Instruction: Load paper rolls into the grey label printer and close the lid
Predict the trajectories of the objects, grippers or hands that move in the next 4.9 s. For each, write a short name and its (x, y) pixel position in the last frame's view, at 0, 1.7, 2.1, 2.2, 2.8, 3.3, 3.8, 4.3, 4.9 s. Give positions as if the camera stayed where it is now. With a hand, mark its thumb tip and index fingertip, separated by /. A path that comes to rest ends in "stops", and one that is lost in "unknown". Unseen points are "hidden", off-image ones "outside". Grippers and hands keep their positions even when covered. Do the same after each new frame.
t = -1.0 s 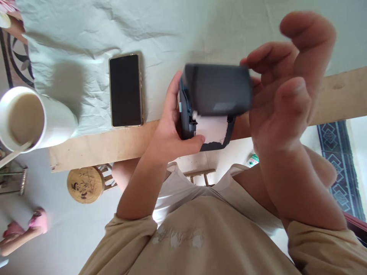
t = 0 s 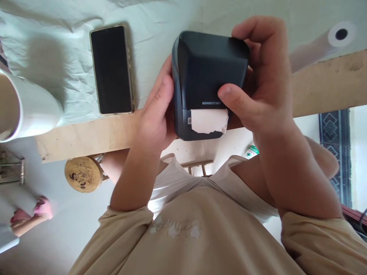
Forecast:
grey label printer: (209, 86) (203, 93) (201, 88) (201, 88) (200, 89) (200, 89) (199, 92) (198, 88) (201, 88)
paper roll with wide black core: (209, 121) (210, 93) hidden (292, 53) (253, 69) stops
paper roll with narrow core: (324, 44) (324, 44) (324, 44) (324, 44) (324, 44) outside (219, 66) (202, 94) (202, 126)
left hand: (165, 68)/(195, 44) (173, 74)/(194, 84) (158, 66)/(197, 73) (153, 62)/(199, 72) (165, 77)/(192, 82) (155, 68)/(196, 72) (180, 84)/(191, 75) (190, 104)/(190, 72) (195, 114)/(188, 71)
right hand: (217, 94)/(227, 42) (215, 108)/(217, 82) (309, 46)/(312, 17) (250, 81)/(261, 62) (341, 49)/outside (338, 43)/outside (225, 85)/(222, 73) (199, 131)/(208, 127) (222, 84)/(226, 45)

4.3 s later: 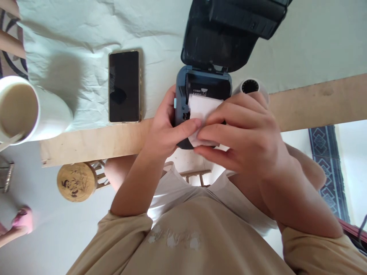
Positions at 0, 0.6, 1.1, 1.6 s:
paper roll with narrow core: (205, 111) (205, 136) (201, 140) (202, 134)
left hand: (195, 118)/(195, 93) (199, 126)/(193, 91) (195, 105)/(201, 93) (162, 83)/(192, 88)
right hand: (202, 140)/(210, 137) (221, 104)/(224, 76) (201, 116)/(212, 86) (208, 130)/(209, 94)

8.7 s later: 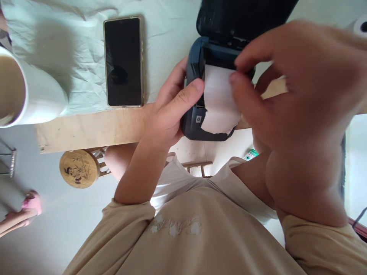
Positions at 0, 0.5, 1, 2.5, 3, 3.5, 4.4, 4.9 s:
grey label printer: (215, 90) (225, 95) (224, 96) (223, 97) (221, 96) (217, 98) (224, 97) (222, 98)
paper roll with wide black core: (221, 86) (239, 90) (321, 54) (278, 75) stops
paper roll with narrow core: (359, 27) (359, 27) (359, 27) (340, 36) (295, 54) (229, 79) (221, 131) (218, 134)
left hand: (196, 73)/(214, 57) (210, 77)/(225, 77) (205, 70)/(221, 69) (201, 72)/(221, 72) (204, 77)/(224, 68) (202, 82)/(220, 65) (212, 123)/(206, 56) (216, 100)/(222, 71)
right hand: (238, 82)/(228, 74) (248, 99)/(256, 62) (274, 73)/(298, 52) (299, 66)/(333, 20) unknown

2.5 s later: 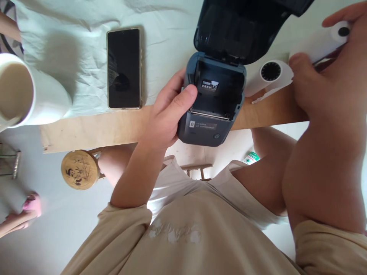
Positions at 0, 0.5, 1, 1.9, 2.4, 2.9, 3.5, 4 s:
grey label printer: (212, 99) (209, 98) (206, 100) (215, 99) (211, 100) (217, 99) (216, 92) (210, 99)
paper roll with narrow core: (324, 43) (279, 59) (215, 83) (210, 131) (206, 133) (213, 130) (217, 99) (216, 88)
left hand: (190, 77)/(210, 77) (193, 81)/(212, 73) (190, 86)/(208, 71) (203, 124)/(198, 63) (204, 102)/(210, 76) (181, 70)/(200, 75) (184, 78)/(203, 67) (187, 86)/(209, 57)

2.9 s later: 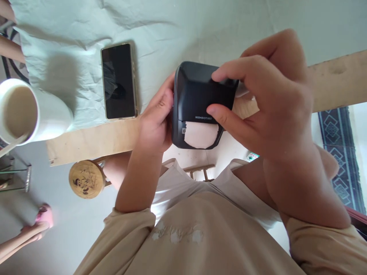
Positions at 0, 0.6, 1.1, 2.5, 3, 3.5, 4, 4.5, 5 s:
grey label printer: (204, 104) (201, 98) (197, 104) (200, 106) (198, 106) (198, 106) (198, 107) (193, 109) (193, 107)
paper roll with wide black core: (243, 90) (243, 90) (243, 90) (243, 90) (260, 72) (255, 78) (270, 74) (226, 94) (199, 107)
paper roll with narrow core: (201, 134) (201, 105) (200, 95) (295, 53) stops
left hand: (167, 80)/(187, 83) (169, 89)/(187, 76) (173, 96)/(192, 67) (168, 95)/(190, 71) (172, 94)/(194, 77) (173, 95)/(192, 74) (175, 98)/(193, 75) (173, 102)/(188, 70) (174, 101)/(188, 74)

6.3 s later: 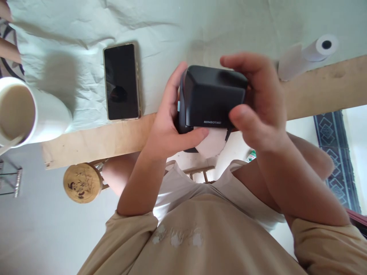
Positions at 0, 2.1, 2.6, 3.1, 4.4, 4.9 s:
grey label printer: (211, 107) (202, 106) (205, 104) stops
paper roll with wide black core: (212, 139) (209, 104) (241, 90) (282, 72) (262, 78) (262, 78)
paper roll with narrow core: (315, 50) (315, 50) (315, 50) (315, 50) (310, 51) (277, 64)
left hand: (206, 131)/(189, 65) (181, 91)/(197, 72) (181, 86)/(202, 82) (181, 91)/(200, 74) (184, 88)/(200, 75) (186, 89)/(201, 74)
right hand: (230, 112)/(223, 65) (216, 96)/(219, 99) unknown

